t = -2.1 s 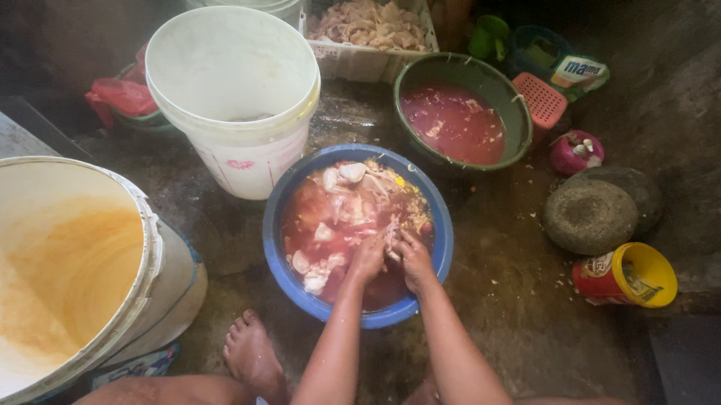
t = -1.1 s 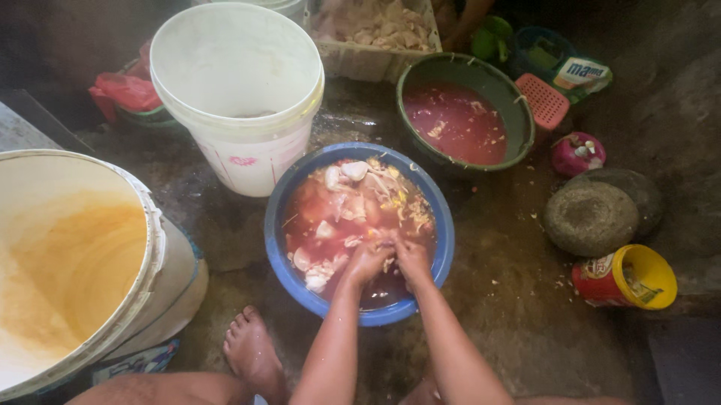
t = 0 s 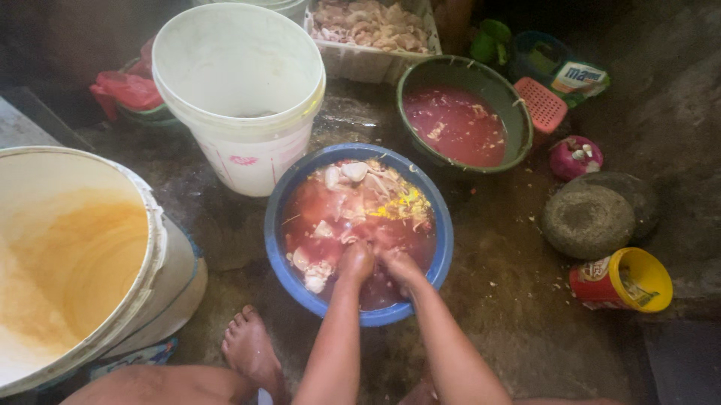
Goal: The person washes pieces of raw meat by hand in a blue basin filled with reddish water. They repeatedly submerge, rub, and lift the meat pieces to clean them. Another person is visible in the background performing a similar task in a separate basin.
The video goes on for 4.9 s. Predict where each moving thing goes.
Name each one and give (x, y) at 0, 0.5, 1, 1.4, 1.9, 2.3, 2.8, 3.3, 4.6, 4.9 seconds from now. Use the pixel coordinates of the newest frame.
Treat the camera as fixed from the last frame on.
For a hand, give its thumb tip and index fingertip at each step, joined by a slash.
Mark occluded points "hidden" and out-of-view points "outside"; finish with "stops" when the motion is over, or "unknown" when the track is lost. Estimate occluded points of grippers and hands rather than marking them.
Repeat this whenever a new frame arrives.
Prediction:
pink raw meat piece: (380, 252) (382, 251) (383, 241) (381, 246) (371, 243) (271, 72) hidden hidden hidden hidden
left hand: (370, 244)/(368, 248) (359, 237)/(354, 249) (391, 250)/(394, 243) (389, 248)/(393, 240) (353, 230)/(351, 247) (334, 233)/(326, 211) (387, 248)/(377, 247) (388, 237)/(372, 228) (356, 226)/(352, 244) (395, 235)/(386, 238)
right hand: (384, 245)/(379, 257) (381, 248)/(377, 253) (408, 233)/(382, 245) (398, 241)/(387, 242) (374, 242)/(376, 242) (325, 133)/(343, 97) (395, 238)/(392, 244) (388, 241)/(380, 240) (402, 237)/(399, 238) (406, 238)/(392, 237)

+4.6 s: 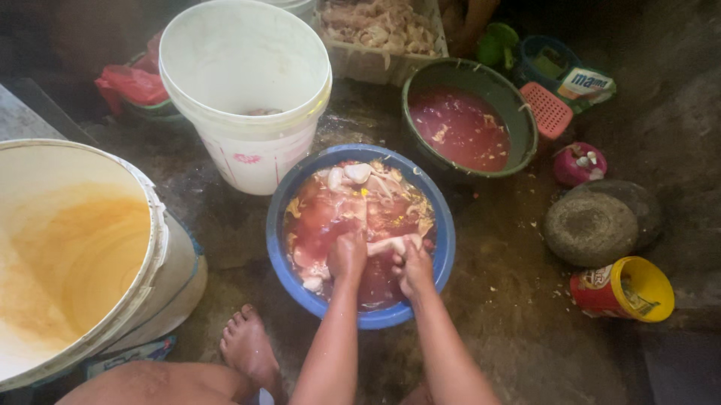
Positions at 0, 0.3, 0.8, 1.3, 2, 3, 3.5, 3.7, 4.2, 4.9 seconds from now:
whitish raw meat piece: hidden hidden hidden hidden hidden (390, 256) (391, 258) (381, 246) (388, 247) (386, 240)
left hand: (360, 226)/(355, 244) (399, 235)/(390, 238) (371, 226)/(396, 241) (370, 225)/(372, 246) (347, 202)/(335, 192) (386, 257)/(387, 265) (384, 243)/(385, 247) (360, 233)/(362, 243) (388, 240)/(393, 238) (366, 228)/(368, 229)
right hand: (406, 238)/(402, 238) (410, 238)/(396, 237) (405, 242)/(389, 240) (385, 248)/(375, 250) (386, 192)/(392, 199) (401, 241)/(397, 238) (396, 244)/(388, 242) (382, 252)/(381, 243) (405, 243)/(409, 240) (394, 246)/(389, 247)

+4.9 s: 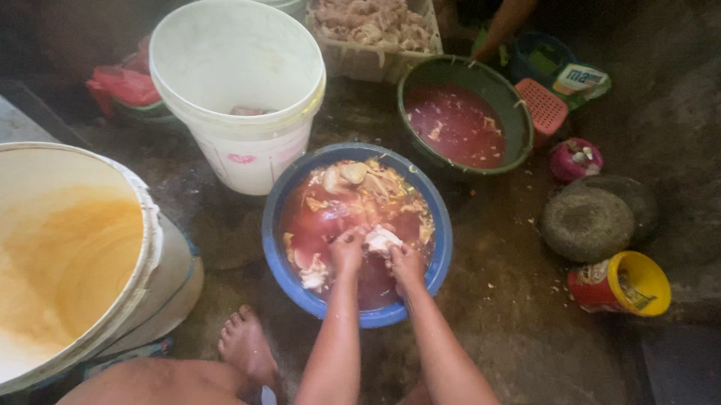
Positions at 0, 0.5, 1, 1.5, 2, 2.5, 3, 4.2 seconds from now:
whitish raw meat piece: (382, 240) (383, 242) (382, 250) (375, 204) hidden hidden hidden hidden
long white raw meat piece: hidden hidden hidden hidden hidden (395, 258) (386, 249) (396, 235)
left hand: (362, 227)/(364, 228) (370, 233)/(369, 237) (375, 231)/(373, 226) (358, 230)/(348, 228) (337, 222)/(338, 217) (392, 225)/(393, 222) (356, 233)/(347, 226) (355, 214)/(356, 213)
right hand: (390, 246)/(385, 246) (385, 249)/(382, 249) (385, 254)/(383, 255) (382, 211)/(381, 203) (374, 226)/(376, 210) (411, 234)/(395, 237) (393, 241)/(384, 236) (402, 246)/(399, 240)

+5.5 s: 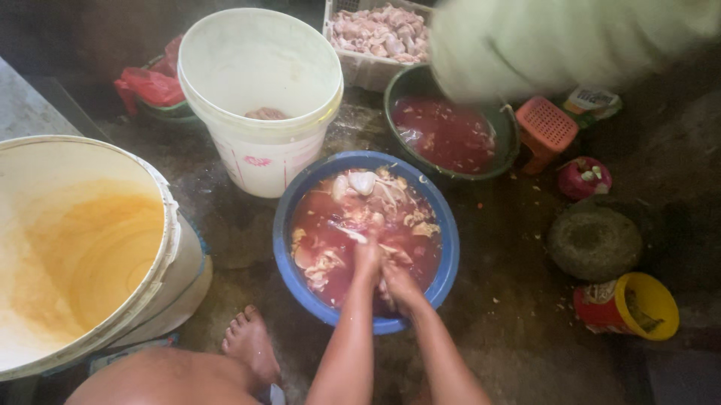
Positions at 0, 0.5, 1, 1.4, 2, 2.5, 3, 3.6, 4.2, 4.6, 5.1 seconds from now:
long white raw meat piece: (381, 261) (365, 180) hidden hidden hidden hidden hidden hidden hidden hidden hidden
crumpled pale raw meat piece: hidden hidden hidden hidden hidden (369, 281) (390, 256) (394, 259) (392, 249) (394, 255) (399, 251)
left hand: (369, 230)/(372, 241) (325, 236)/(305, 225) (377, 257)/(379, 256) (390, 242)/(398, 246) (373, 226)/(373, 221) (332, 232)/(331, 231) (397, 258)/(398, 251) (383, 244)/(382, 249) (393, 245)/(385, 247) (381, 243)/(381, 250) (391, 244)/(395, 250)
right hand: (382, 264)/(377, 278) (369, 196)/(368, 168) (377, 220)/(377, 213) (398, 251)/(382, 259) (397, 253)/(395, 252) (362, 288)/(369, 268) (401, 259)/(399, 249) (390, 257)/(385, 258) (397, 253)/(392, 247) stops

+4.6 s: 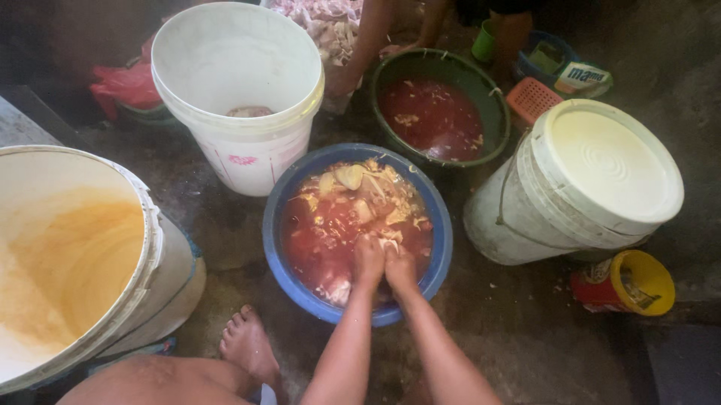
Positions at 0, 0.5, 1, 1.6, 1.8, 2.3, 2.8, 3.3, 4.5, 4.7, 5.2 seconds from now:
crumpled pale raw meat piece: (388, 244) (392, 240) (387, 242) (383, 252) (380, 257) (389, 247) (393, 242) (351, 192) hidden hidden hidden
ragged pink raw meat piece: hidden hidden hidden hidden hidden hidden hidden hidden (373, 263) (383, 250) (385, 249)
left hand: (373, 233)/(374, 240) (384, 233)/(389, 239) (362, 235)/(365, 244) (379, 234)/(393, 244) (386, 241)/(394, 248) (356, 226)/(360, 232) (384, 236)/(381, 230) (370, 230)/(369, 233) (379, 249)/(378, 251) (381, 248)/(381, 246) (372, 234)/(371, 234)
right hand: (389, 244)/(382, 241) (395, 243)/(387, 242) (389, 246)/(386, 250) (389, 244)/(384, 244) (382, 256)/(381, 255) (402, 232)/(396, 238) (393, 237)/(391, 242) (346, 189)/(356, 171) (382, 250)/(375, 247) (396, 245)/(393, 241) (388, 244)/(379, 243)

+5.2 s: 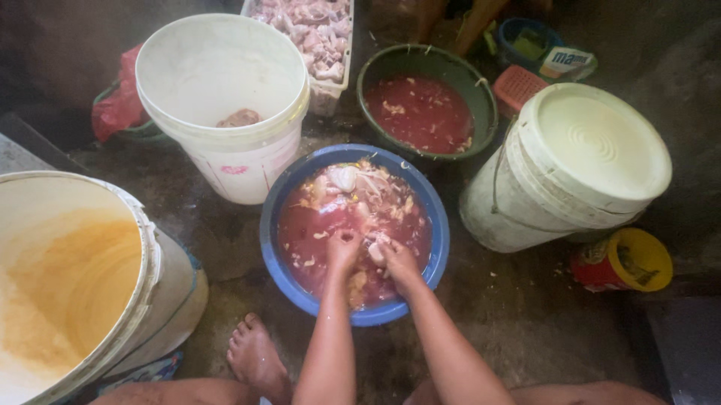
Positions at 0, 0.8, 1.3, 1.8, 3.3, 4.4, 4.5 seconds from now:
ragged pink raw meat piece: (377, 249) (364, 285) (364, 285) (395, 227) (387, 232) (373, 259) (366, 264)
left hand: (364, 234)/(364, 235) (340, 213)/(354, 216) (332, 221)/(312, 208) (386, 230)/(393, 232) (318, 230)/(317, 236) (375, 249)/(381, 249) (367, 237)/(372, 235)
right hand: (381, 243)/(373, 243) (385, 243)/(388, 244) (379, 278)/(380, 273) (399, 229)/(396, 217) (402, 228)/(396, 233) (391, 235)/(379, 240) (375, 246)/(364, 252)

